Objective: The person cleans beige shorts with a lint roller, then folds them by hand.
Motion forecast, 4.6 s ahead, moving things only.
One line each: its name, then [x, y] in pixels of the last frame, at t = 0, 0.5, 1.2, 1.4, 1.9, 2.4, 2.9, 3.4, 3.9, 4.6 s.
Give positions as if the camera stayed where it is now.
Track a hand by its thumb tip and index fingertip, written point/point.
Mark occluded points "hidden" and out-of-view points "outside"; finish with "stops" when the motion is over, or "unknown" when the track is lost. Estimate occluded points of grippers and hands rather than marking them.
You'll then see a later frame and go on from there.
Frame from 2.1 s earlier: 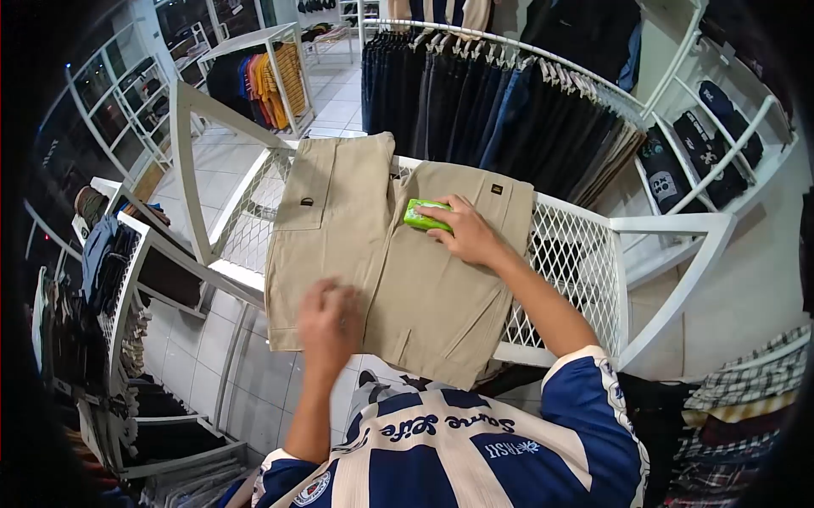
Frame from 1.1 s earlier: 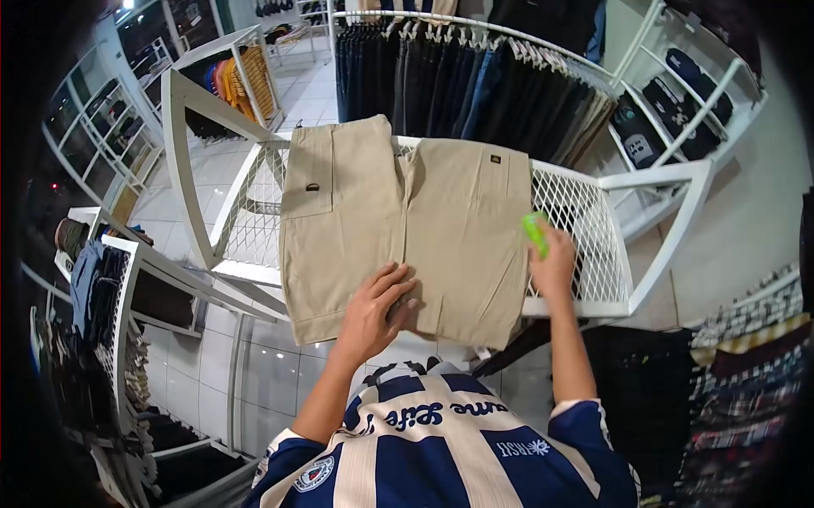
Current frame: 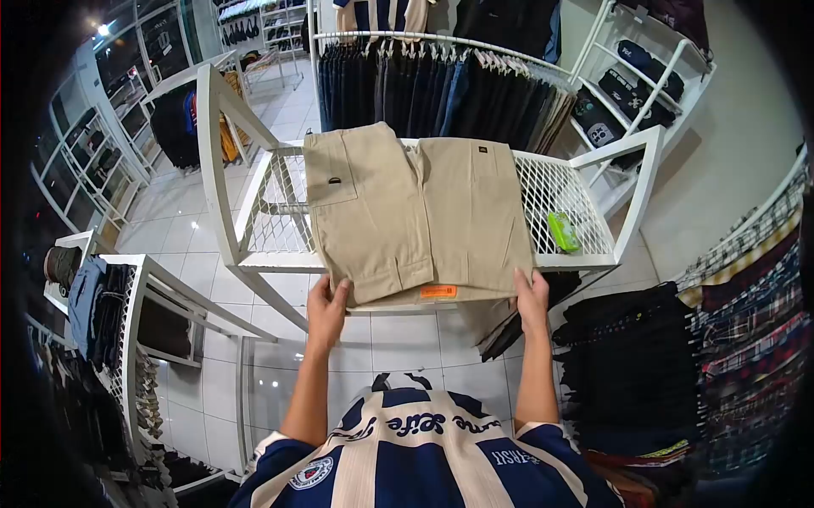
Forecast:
white clip hanger with red label: hidden hidden hidden hidden hidden hidden [160, 354] [210, 372] [335, 359] [429, 343]
left hand: [348, 279]/[347, 284] [343, 295]/[342, 300] [263, 436]/[271, 433] [233, 431]/[240, 429] [161, 379]/[153, 373] [158, 377]/[151, 371] [170, 380]/[169, 373] [216, 382]/[210, 373] [312, 390]/[320, 363] [397, 357]/[426, 339]
right hand: [515, 268]/[512, 269] [519, 289]/[535, 276] [294, 424]/[286, 415] [233, 416]/[231, 410] [154, 362]/[156, 354] [153, 354]/[151, 351] [158, 349]/[158, 346] [245, 405]/[241, 394] [397, 330]/[386, 324] [508, 330]/[500, 330]

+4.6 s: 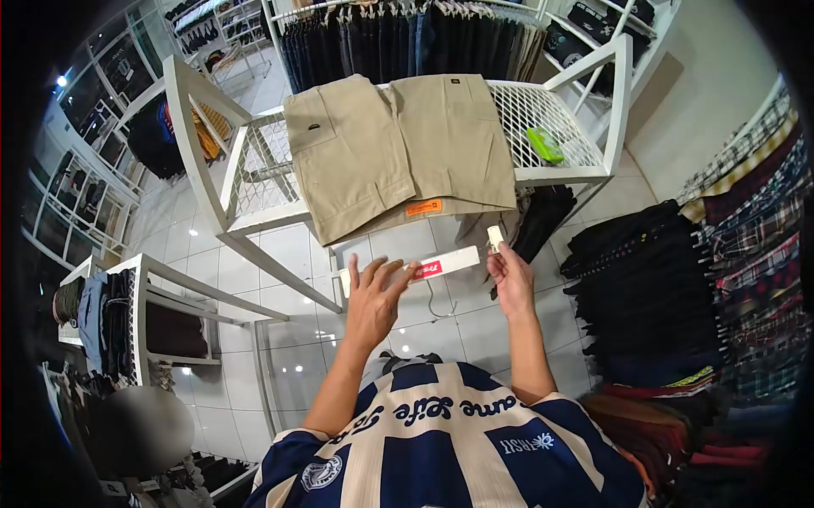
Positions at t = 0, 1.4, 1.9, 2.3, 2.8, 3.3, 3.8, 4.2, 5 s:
white clip hanger with red label: [422, 269] [433, 244] [433, 249] [431, 239] [432, 239] [432, 240] [427, 243] [424, 244] [419, 240]
left hand: [391, 289]/[417, 263] [364, 266]/[362, 256] [360, 273]/[364, 265] [355, 266]/[360, 261] [358, 265]/[361, 261] [359, 266]/[360, 260] [366, 276]/[362, 265] [365, 278]/[365, 269] [332, 230]/[340, 236]
right hand: [504, 246]/[495, 248] [508, 225]/[501, 227] [508, 230]/[502, 232] [504, 217]/[497, 220] [505, 216]/[495, 219] [418, 283]/[414, 286] [370, 276]/[366, 278] [377, 272]/[372, 274] [365, 261]/[361, 265]

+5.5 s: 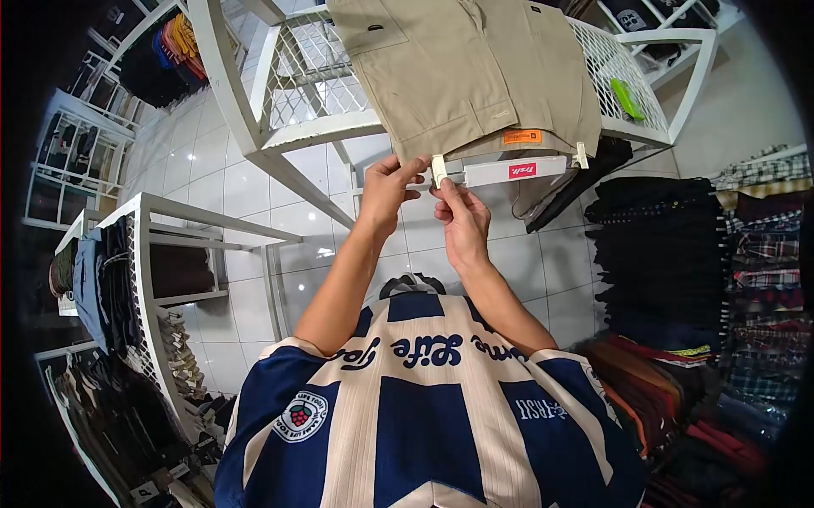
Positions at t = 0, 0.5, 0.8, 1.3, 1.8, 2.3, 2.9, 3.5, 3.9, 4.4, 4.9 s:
beige shorts with orange label: [481, 74] [479, 75] [478, 74] [482, 86] [550, 114] [548, 120] [466, 244] [411, 377] [455, 324] [487, 270] [504, 190]
white clip hanger with red label: [516, 170] [516, 164] [518, 165] [518, 166] [519, 158] [563, 184] [490, 370] [388, 434] [468, 327] [539, 261] [546, 192]
left hand: [424, 158]/[426, 162] [425, 165]/[428, 166] [421, 159]/[427, 159] [418, 145]/[419, 153] [416, 135]/[411, 126] [439, 212]/[431, 182] [300, 442]/[275, 426] [295, 471]/[291, 470] [443, 400]/[432, 368] [526, 318]/[520, 298] [540, 211]/[535, 214]
right hand: [448, 182]/[440, 185] [449, 174]/[439, 177] [523, 202]/[512, 199] [597, 141]/[591, 137] [596, 142]/[603, 124] [654, 161]/[647, 146] [693, 289]/[669, 273] [524, 331]/[532, 312] [515, 230]/[520, 201] [516, 281]/[512, 285] [539, 230]/[539, 218]

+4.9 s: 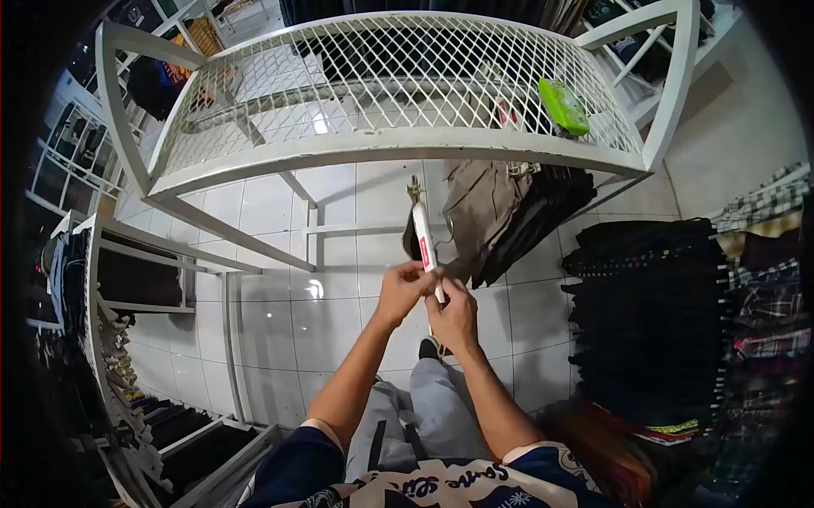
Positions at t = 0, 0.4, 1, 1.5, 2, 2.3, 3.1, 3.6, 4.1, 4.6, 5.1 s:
beige shorts with orange label: [415, 241] [442, 234] [455, 223] [473, 227] [481, 199] [455, 206] stops
white clip hanger with red label: [425, 248] [455, 181] [484, 139] [504, 130] [501, 123] [501, 123] hidden hidden hidden hidden hidden
left hand: [436, 271]/[435, 274] [456, 184]/[455, 188] [460, 158]/[466, 144] [493, 167]/[498, 151] [505, 222]/[495, 174] [502, 223]/[491, 174] [325, 376]/[303, 353] [197, 469]/[183, 457] [156, 503]/[148, 500] [136, 498]/[129, 498] [137, 495]/[139, 504]
right hand: [429, 295]/[435, 280] [456, 251]/[465, 227] [481, 179]/[487, 168] [492, 195]/[494, 201] [517, 221]/[527, 214] [516, 212]/[520, 211] [350, 306]/[349, 297] [175, 441]/[172, 432] [148, 481]/[145, 477] unknown

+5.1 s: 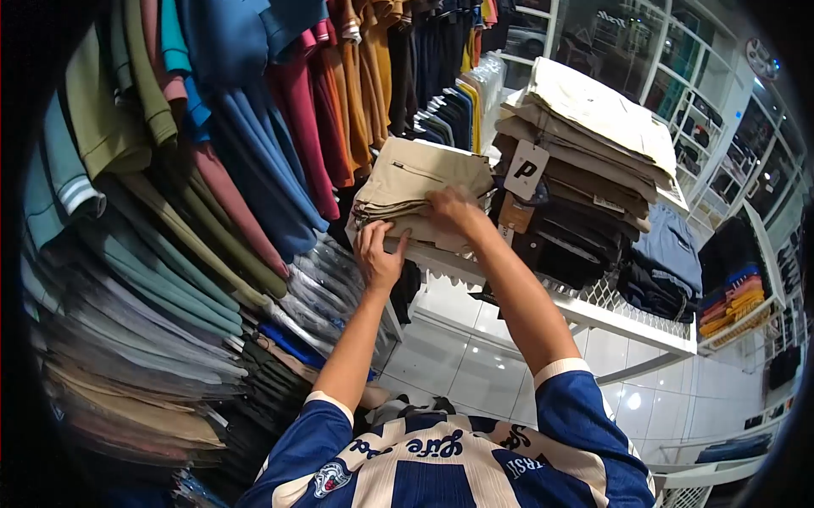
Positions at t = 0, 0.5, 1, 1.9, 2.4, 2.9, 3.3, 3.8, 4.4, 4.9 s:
folded beige shorts with black label: [424, 182] [392, 146] [418, 230] [484, 355] outside hidden hidden hidden hidden hidden
left hand: [406, 234]/[390, 224] [381, 234]/[381, 228] [377, 237]/[377, 234] [411, 382]/[420, 354] outside unknown
right hand: [421, 213]/[429, 200] [438, 165]/[432, 151] [459, 282]/[484, 264] [512, 420]/[546, 385] outside unknown

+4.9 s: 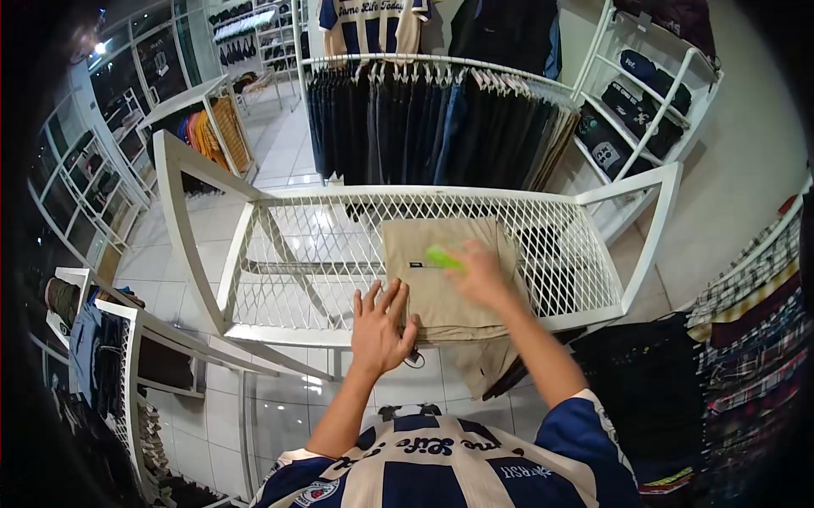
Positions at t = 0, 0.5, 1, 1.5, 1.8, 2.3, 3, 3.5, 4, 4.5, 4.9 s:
green lint brush: [445, 259] [475, 215] [493, 205] [453, 272] [509, 253] [418, 260] [465, 242] [460, 298] [533, 278] [560, 288] [560, 288]
left hand: [414, 319]/[402, 287] [413, 319]/[402, 287] [412, 322]/[402, 290] [414, 319]/[403, 285] [415, 320]/[403, 286] [416, 320]/[403, 286] [415, 319]/[403, 285] [415, 320]/[405, 285] [416, 319]/[405, 285] [426, 326]/[427, 296] [488, 342]/[481, 296]
right hand: [470, 257]/[467, 232] [466, 229]/[469, 208] [482, 215]/[489, 197] [467, 282]/[468, 254] [499, 274]/[505, 249] [430, 266]/[423, 239] [466, 255]/[469, 231] [477, 302]/[479, 274] [523, 291]/[530, 268] [521, 309]/[537, 300] [514, 296]/[517, 291]

